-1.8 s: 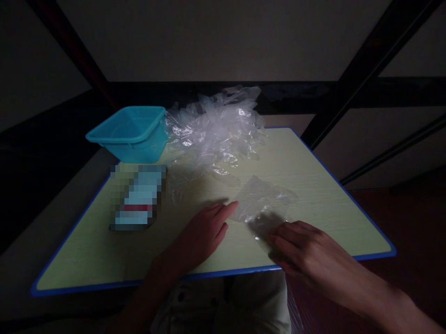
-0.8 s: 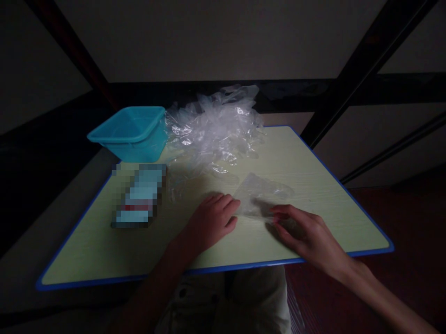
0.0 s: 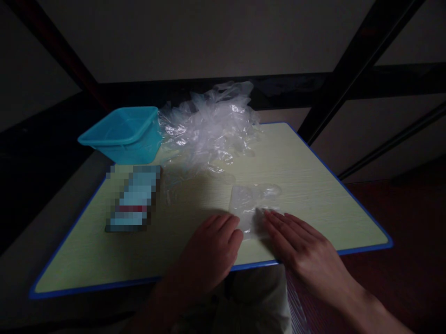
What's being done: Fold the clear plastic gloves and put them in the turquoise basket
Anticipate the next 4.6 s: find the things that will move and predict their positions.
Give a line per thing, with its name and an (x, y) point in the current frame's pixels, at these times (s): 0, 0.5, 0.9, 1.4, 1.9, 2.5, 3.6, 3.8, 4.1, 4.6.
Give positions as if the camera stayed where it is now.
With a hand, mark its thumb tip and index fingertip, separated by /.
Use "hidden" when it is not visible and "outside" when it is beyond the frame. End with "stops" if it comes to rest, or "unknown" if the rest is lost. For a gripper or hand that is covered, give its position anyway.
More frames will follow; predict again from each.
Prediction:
clear plastic glove: (254, 212) (255, 221) (254, 223) (255, 212) (255, 205) stops
left hand: (231, 240)/(235, 245) (237, 255)/(241, 255) (233, 242)/(243, 232) (233, 225)/(237, 231) (234, 210)/(226, 219) (232, 201)/(233, 205) (240, 234)/(243, 206) (237, 236)/(234, 203) (249, 233)/(240, 198) (256, 235)/(244, 200)
right hand: (279, 238)/(261, 224) (287, 245)/(276, 245) (288, 243)/(274, 244) (281, 226)/(280, 234) (273, 203)/(280, 212) (267, 204)/(275, 203) (262, 203)/(267, 201) (262, 203)/(267, 200) (262, 204)/(268, 201) (282, 218)/(274, 199)

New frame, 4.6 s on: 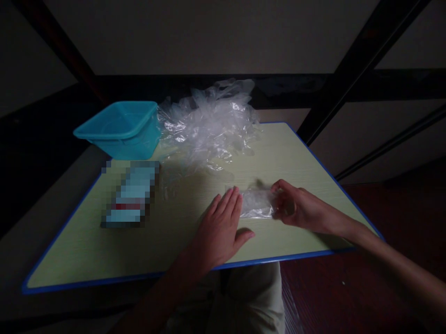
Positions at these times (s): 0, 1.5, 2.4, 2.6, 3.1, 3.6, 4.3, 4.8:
right hand: (280, 217)/(272, 198) (296, 210)/(295, 218) (292, 208)/(287, 204) (258, 225)/(254, 200) (244, 237)/(250, 198) (262, 228)/(274, 189) (241, 216)/(249, 188) (247, 216)/(257, 187)

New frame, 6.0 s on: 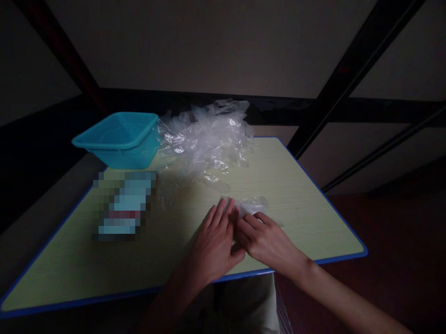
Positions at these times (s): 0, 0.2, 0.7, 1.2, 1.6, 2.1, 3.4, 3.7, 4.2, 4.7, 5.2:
clear plastic glove: (247, 209) (247, 207) (225, 231) (234, 217) (229, 219) (229, 222) (231, 231) (233, 240) (236, 247) (237, 248) (236, 241)
left hand: (242, 246)/(237, 211) (245, 246)/(236, 208) (189, 198)/(214, 194) (210, 206)/(217, 215) (226, 218)/(219, 220) (219, 216)/(215, 218) (209, 220)/(217, 206) (225, 224)/(224, 233) (227, 228)/(224, 243) (229, 228)/(225, 240) (227, 242)/(221, 249)
right hand: (242, 230)/(237, 231) (244, 228)/(236, 227) (244, 236)/(244, 245) (242, 198)/(246, 201) (238, 206)/(242, 207) (240, 217)/(241, 216) (241, 218)/(244, 199) (241, 223)/(242, 203) (231, 218)/(240, 229) (235, 217)/(244, 229) (232, 215)/(236, 221)

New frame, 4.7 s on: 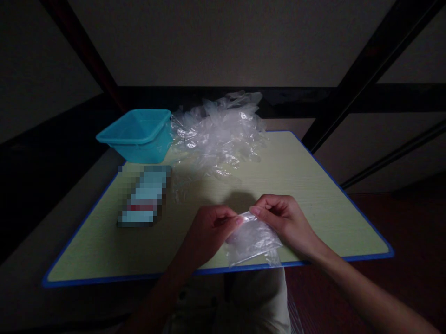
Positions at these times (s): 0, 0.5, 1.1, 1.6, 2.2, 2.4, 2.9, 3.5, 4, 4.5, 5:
clear plastic glove: (252, 239) (249, 233) (245, 222) (244, 241) (219, 215) (217, 214) (208, 191) (205, 178) (210, 186) (215, 191) (217, 193)
left hand: (243, 220)/(239, 232) (241, 234)/(234, 240) (242, 235)/(241, 234) (233, 220)/(229, 232) (208, 204)/(206, 213) (205, 202)/(203, 211) (204, 201)/(201, 202) (161, 164)/(161, 172) (132, 146)/(128, 148) (128, 139)/(133, 141) (126, 135)/(131, 139)
right hand: (249, 209)/(258, 221) (246, 207)/(249, 214) (255, 211)/(261, 218) (245, 226)/(256, 231) (230, 217)/(231, 187) (223, 218)/(215, 198) (210, 193)/(204, 174) (208, 181)/(204, 159) (213, 190)/(208, 169) (218, 195)/(212, 174) (219, 198)/(213, 176)

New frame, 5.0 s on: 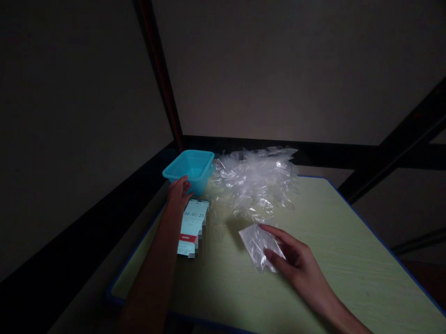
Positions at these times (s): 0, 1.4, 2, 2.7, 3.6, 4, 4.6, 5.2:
clear plastic glove: (261, 247) (312, 231) (286, 266) (279, 264) (268, 259) (262, 256) (258, 253) (256, 256)
turquoise plastic basket: (190, 171) (289, 236) (309, 263) (304, 261) (297, 257) (295, 255) (291, 253) (291, 255)
left hand: (184, 173)/(185, 175) (253, 252)/(247, 243) (261, 271)/(260, 269) (259, 269)/(255, 271) (258, 267)/(254, 269) (258, 268)/(261, 268) (256, 267)/(259, 264) (253, 269)/(258, 261)
right hand: (264, 253)/(257, 228) (313, 233)/(294, 212) (285, 279)/(266, 279) (275, 267)/(261, 262) (272, 260)/(258, 241) (271, 267)/(253, 249) (271, 253)/(255, 245) (271, 270)/(259, 270)

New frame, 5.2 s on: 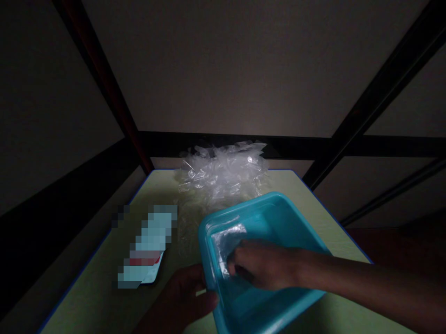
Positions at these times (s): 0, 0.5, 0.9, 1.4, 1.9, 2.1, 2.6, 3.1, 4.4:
clear plastic glove: (230, 263) (233, 265) (234, 263) (234, 273) (236, 272) (234, 271) (231, 272) (148, 208) hidden
turquoise plastic basket: (262, 263) (268, 265) (265, 264) (266, 271) (270, 276) (269, 277) (260, 264) (148, 182) (151, 174)
left hand: (219, 293)/(228, 275) (224, 297)/(231, 281) (224, 296)/(230, 280) (227, 301)/(233, 280) (228, 308)/(230, 301) (222, 308)/(227, 296) (210, 296)/(214, 283) (124, 210)/(121, 210) (134, 178)/(138, 179)
right hand: (245, 277)/(233, 279) (250, 265)/(241, 272) (261, 268)/(251, 279) (251, 276)/(229, 293) (246, 279)/(230, 294) (253, 263)/(242, 271) (254, 236)/(248, 240) (271, 201)/(269, 208) (245, 237)/(245, 246)

